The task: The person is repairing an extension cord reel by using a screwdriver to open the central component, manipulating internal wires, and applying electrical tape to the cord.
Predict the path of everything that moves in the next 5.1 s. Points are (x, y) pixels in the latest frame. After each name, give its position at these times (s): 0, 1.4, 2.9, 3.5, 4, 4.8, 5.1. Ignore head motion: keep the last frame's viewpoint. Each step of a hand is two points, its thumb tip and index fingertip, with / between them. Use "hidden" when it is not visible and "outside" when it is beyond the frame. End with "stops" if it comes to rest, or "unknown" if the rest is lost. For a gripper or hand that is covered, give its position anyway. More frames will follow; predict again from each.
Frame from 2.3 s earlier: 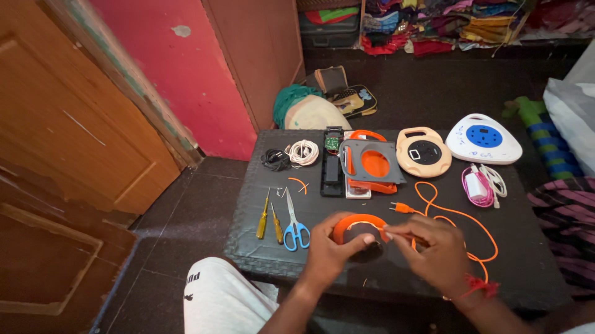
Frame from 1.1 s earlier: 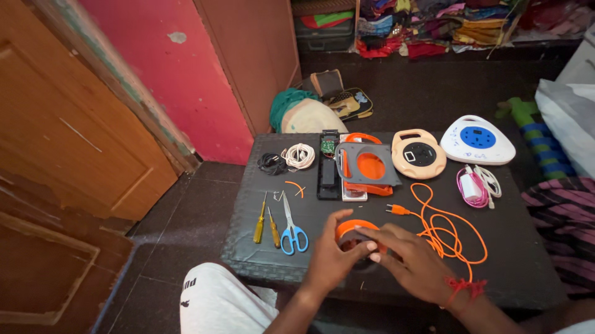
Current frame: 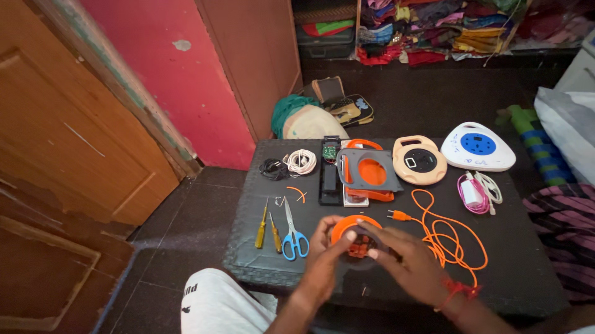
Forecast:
orange power cord: (446, 239) (440, 228) (435, 238) (436, 238) (428, 238) (421, 235) (423, 221)
left hand: (351, 233)/(346, 219) (372, 254)/(362, 231) (346, 232)/(351, 229) (376, 250)/(366, 237) (358, 240)/(352, 233) (359, 240)/(355, 224) (373, 248)/(362, 233)
right hand: (372, 255)/(362, 222) (374, 267)/(378, 233) (382, 244)/(375, 233) (372, 267)/(369, 254) (365, 262)/(372, 240) (370, 262)/(363, 232) (376, 258)/(376, 231)

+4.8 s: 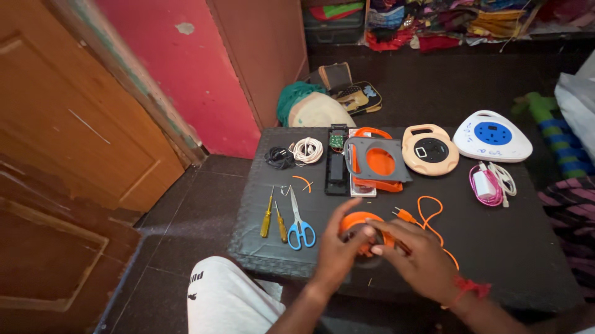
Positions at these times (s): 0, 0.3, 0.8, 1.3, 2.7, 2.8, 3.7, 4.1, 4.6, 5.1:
orange and grey reel spool: (363, 233) (368, 232) (363, 229) (365, 226) (358, 227) (363, 231) (373, 246) (362, 234) (363, 227) (368, 241)
orange power cord: (430, 225) (433, 210) (431, 225) (433, 215) (432, 234) (433, 233) (429, 219) (428, 229) (430, 229) (430, 221)
left hand: (365, 228)/(361, 212) (380, 237)/(368, 221) (361, 225)/(352, 220) (375, 228)/(361, 214) (355, 217)/(351, 206) (353, 216)/(353, 205) (384, 234)/(377, 224) (361, 217)/(353, 201) (347, 211)/(341, 190) (377, 228)/(379, 210)
right hand: (376, 250)/(370, 220) (382, 247)/(383, 220) (376, 246)/(368, 212) (377, 240)/(376, 212) (368, 255)/(370, 216) (370, 254)/(368, 211) (389, 251)/(379, 230) (377, 245)/(367, 215) (374, 253)/(369, 206) (387, 257)/(372, 221)

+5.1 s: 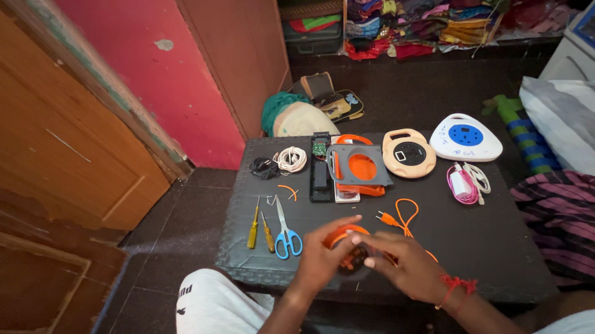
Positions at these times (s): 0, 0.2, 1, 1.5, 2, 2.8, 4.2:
orange and grey reel spool: (350, 249) (347, 240) (349, 238) (348, 234) (334, 224) (330, 225) (340, 234)
orange power cord: (406, 226) (408, 223) (411, 224) (407, 231) (404, 263) (419, 250) (445, 245)
left hand: (357, 236)/(359, 218) (340, 224)/(348, 222) (340, 226)/(341, 210) (349, 230)/(333, 196) (339, 230)/(341, 211) (334, 229)/(335, 214) (335, 226)/(325, 221)
right hand: (369, 263)/(353, 230) (362, 251)/(355, 222) (360, 253)/(352, 217) (364, 258)/(360, 217) (398, 237)/(385, 210) (412, 262)/(404, 213) (366, 243)/(364, 229)

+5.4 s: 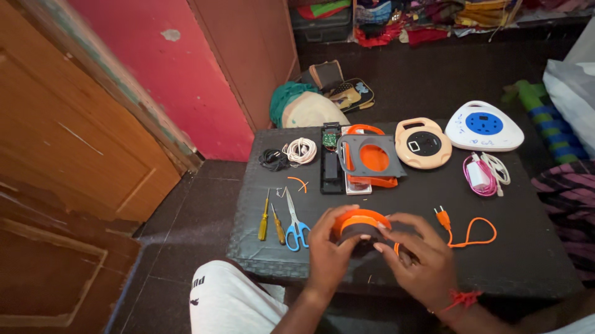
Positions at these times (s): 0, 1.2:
left hand: (365, 235)/(355, 208) (361, 231)/(360, 222)

